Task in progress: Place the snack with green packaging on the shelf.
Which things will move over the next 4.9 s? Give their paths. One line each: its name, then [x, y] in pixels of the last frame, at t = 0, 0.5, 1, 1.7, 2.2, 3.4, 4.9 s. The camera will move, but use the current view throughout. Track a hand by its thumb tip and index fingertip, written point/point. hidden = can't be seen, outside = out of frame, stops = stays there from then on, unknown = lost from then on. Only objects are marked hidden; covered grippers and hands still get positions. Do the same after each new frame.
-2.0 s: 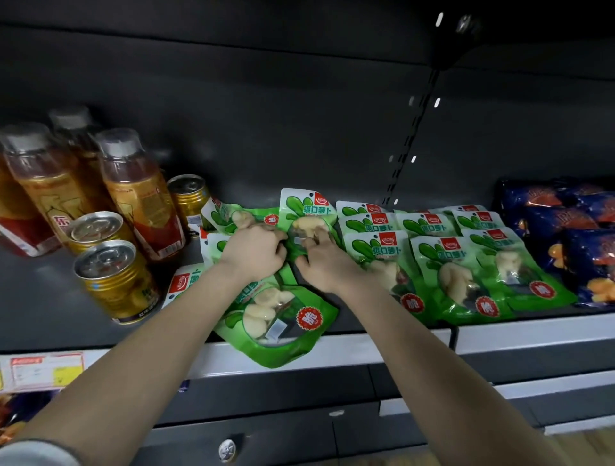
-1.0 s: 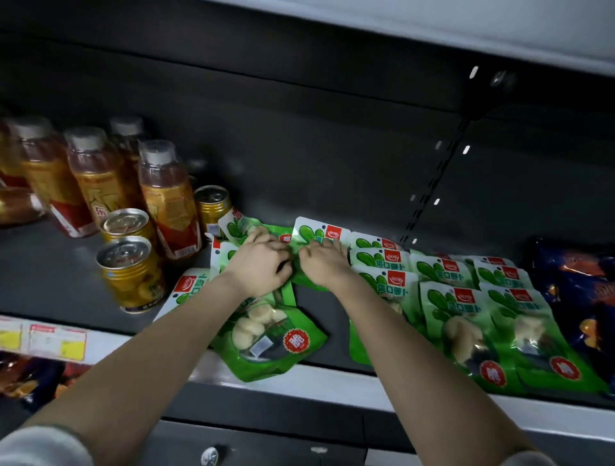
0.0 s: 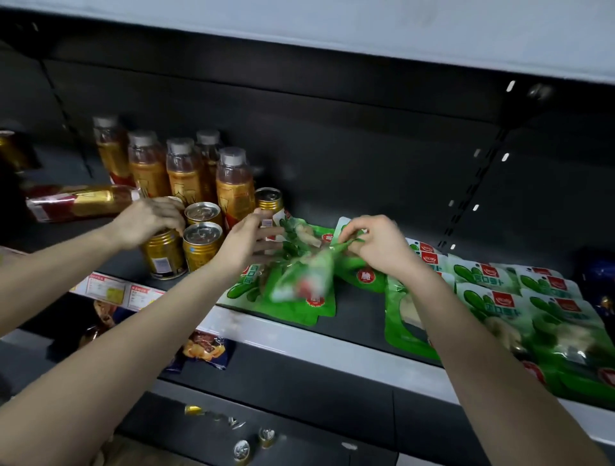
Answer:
green radish snack pouch: [307, 272] [323, 251] [354, 264] [363, 279] [375, 249] [353, 272] [360, 249]
green radish snack pouch: [293, 296] [293, 296] [293, 296] [293, 296] [293, 296] [300, 276] [292, 284]
left hand: [261, 208]/[277, 214] [321, 251]/[323, 247] [315, 260]/[352, 257] [345, 291]/[328, 247] [343, 280]/[317, 240] [328, 291]/[323, 253] [275, 259]/[266, 261]
right hand: [347, 248]/[336, 245] [383, 240]/[360, 234] [367, 237]/[362, 238] [375, 262]/[380, 237] [402, 241]/[406, 208] [336, 274]/[337, 251] [291, 284]/[292, 249]

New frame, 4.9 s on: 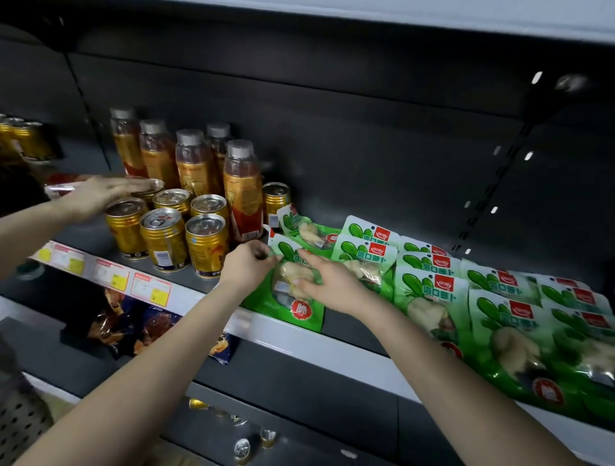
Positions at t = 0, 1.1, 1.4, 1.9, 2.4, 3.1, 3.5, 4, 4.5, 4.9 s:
green radish snack pouch: [291, 279] [350, 251] [360, 290] [357, 293] [352, 297] [356, 300] stops
green radish snack pouch: [309, 233] [309, 233] [309, 233] [309, 233] [309, 233] [309, 233] [309, 233] [305, 231] [300, 228] [310, 200]
green radish snack pouch: [295, 249] [295, 249] [295, 249] [295, 249] [295, 249] [302, 244] [282, 235] [272, 233] [269, 231] [294, 239]
left hand: [279, 254]/[269, 256] [316, 229]/[307, 215] [350, 281]/[337, 237] [349, 285]/[337, 235] [344, 285]/[340, 254] [285, 252]/[275, 217] [279, 252]/[277, 235] [275, 251]/[276, 238] [273, 250]/[275, 237] [284, 236]/[278, 215]
right hand: [292, 280]/[297, 244] [367, 234]/[383, 212] [373, 272]/[385, 241] [347, 297]/[361, 259] [344, 299]/[355, 265] [315, 260]/[322, 231] [286, 242]/[303, 216] [285, 234]/[292, 216] [282, 232]/[286, 215] [321, 193]/[315, 200]

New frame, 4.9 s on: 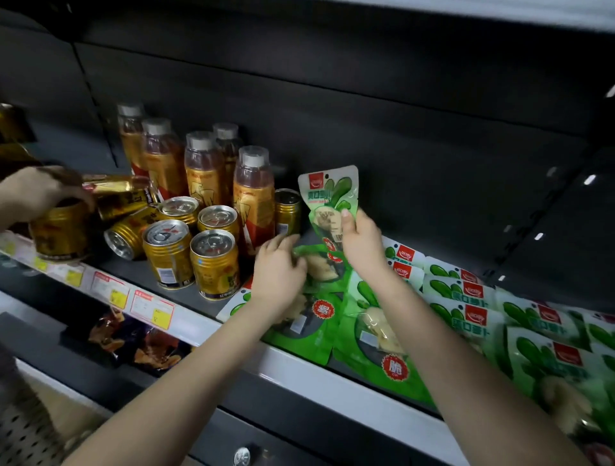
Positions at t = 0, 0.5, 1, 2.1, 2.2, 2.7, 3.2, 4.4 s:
green radish snack pouch: [332, 216] [359, 241] [375, 251] [295, 279] [295, 279] [294, 287] [284, 284] [278, 327]
green radish snack pouch: [315, 266] [318, 270] [324, 277] [324, 277] [324, 277] [324, 277] [324, 277] [312, 315]
left hand: [300, 255]/[294, 230] [348, 234]/[336, 232] [351, 269]/[366, 245] [279, 262]/[254, 238] [279, 262]/[253, 238] [290, 280]/[256, 243] [292, 274]/[257, 238] [295, 293]/[266, 255]
right hand: [344, 210]/[336, 216] [394, 238]/[392, 222] [382, 236]/[371, 231] [317, 258]/[315, 246] [318, 257]/[316, 245] [320, 262]/[308, 248] [304, 271]/[299, 257] [300, 306]/[296, 288]

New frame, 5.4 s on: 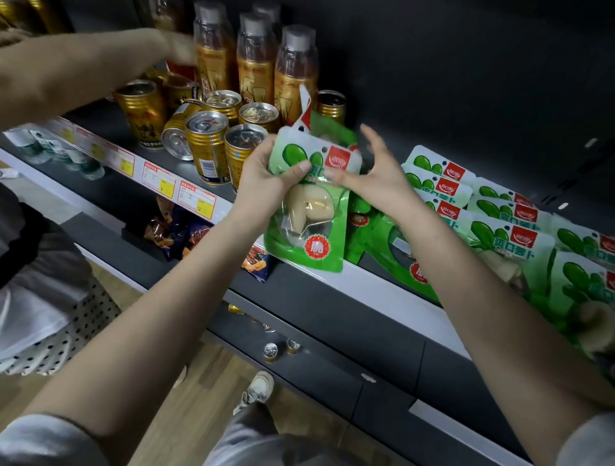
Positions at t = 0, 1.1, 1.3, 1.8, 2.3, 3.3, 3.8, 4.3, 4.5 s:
green radish snack pouch: [309, 202] [526, 271] [521, 261] stops
green radish snack pouch: [329, 139] [609, 253] [559, 233] stops
green radish snack pouch: [323, 222] [323, 222] [323, 222] [324, 210] [332, 194] [374, 162] [366, 165] [364, 164] [367, 168]
left hand: [309, 168]/[303, 149] [481, 182]/[455, 159] [388, 174]/[380, 153] [300, 194]/[305, 177] [295, 171]/[309, 138] [343, 161]/[351, 141] [337, 174]/[349, 159] [340, 172]/[350, 156] [341, 160]/[351, 139]
right hand: [325, 170]/[362, 123] [515, 195]/[517, 169] [410, 176]/[421, 144] [302, 216]/[317, 167] [327, 176]/[335, 135] [350, 186]/[366, 164] [346, 190]/[366, 166] [347, 176]/[363, 158] [392, 149]/[409, 116]

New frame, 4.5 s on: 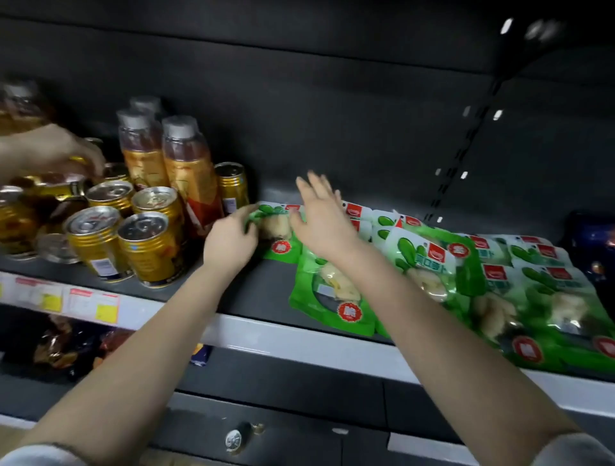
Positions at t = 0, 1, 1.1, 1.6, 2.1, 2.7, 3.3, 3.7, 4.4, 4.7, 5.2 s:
green radish snack pouch: [423, 279] [423, 277] [414, 258] [261, 220] [242, 258] [262, 267] [264, 258] [265, 241] [271, 243] [289, 243] [289, 243]
green radish snack pouch: [444, 245] [444, 245] [444, 245] [444, 245] [444, 245] [444, 245] [444, 245] [444, 245] [444, 245] [444, 245] [438, 260]
green radish snack pouch: [275, 229] [285, 217] stops
left hand: [251, 224]/[256, 203] [395, 230]/[384, 210] [392, 232]/[389, 222] [240, 203]/[238, 200] [215, 243]/[215, 235] [248, 259]/[234, 228] [272, 271]/[266, 232] [271, 247]/[269, 218] [284, 252]/[283, 221] [363, 221]/[358, 179] [421, 244]/[387, 205]
right hand: [293, 207]/[300, 176] [436, 233]/[432, 228] [433, 216]/[428, 211] [293, 210]/[310, 167] [278, 263]/[275, 213] [277, 267]/[273, 236] [285, 258]/[292, 219] [300, 246]/[303, 219] [304, 244]/[311, 219] [394, 209]/[399, 184] [444, 283]/[462, 253]

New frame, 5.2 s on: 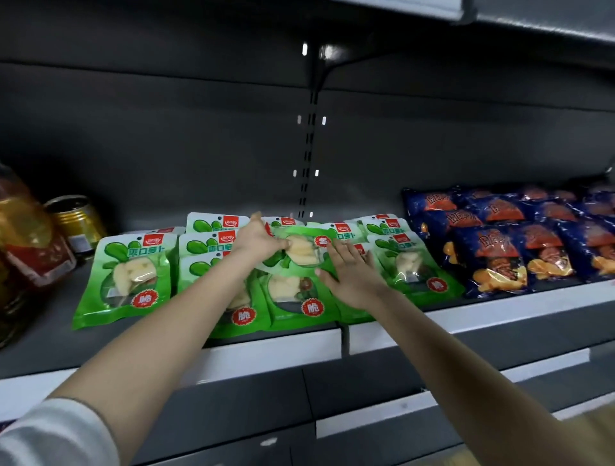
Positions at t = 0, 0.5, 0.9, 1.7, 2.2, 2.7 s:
green radish snack pouch: [300, 250] [281, 214] [250, 257] [108, 297] [125, 309] [131, 309]
left hand: [292, 239]/[258, 210] [270, 196]/[263, 181] [261, 224]/[268, 212] [109, 278]/[87, 247] [130, 294]/[105, 253] [154, 299]/[138, 266]
right hand: [316, 268]/[328, 239] [325, 219]/[335, 191] [253, 244]/[256, 224] [227, 244]/[229, 218] [229, 259]/[226, 245] [229, 260]/[226, 246]

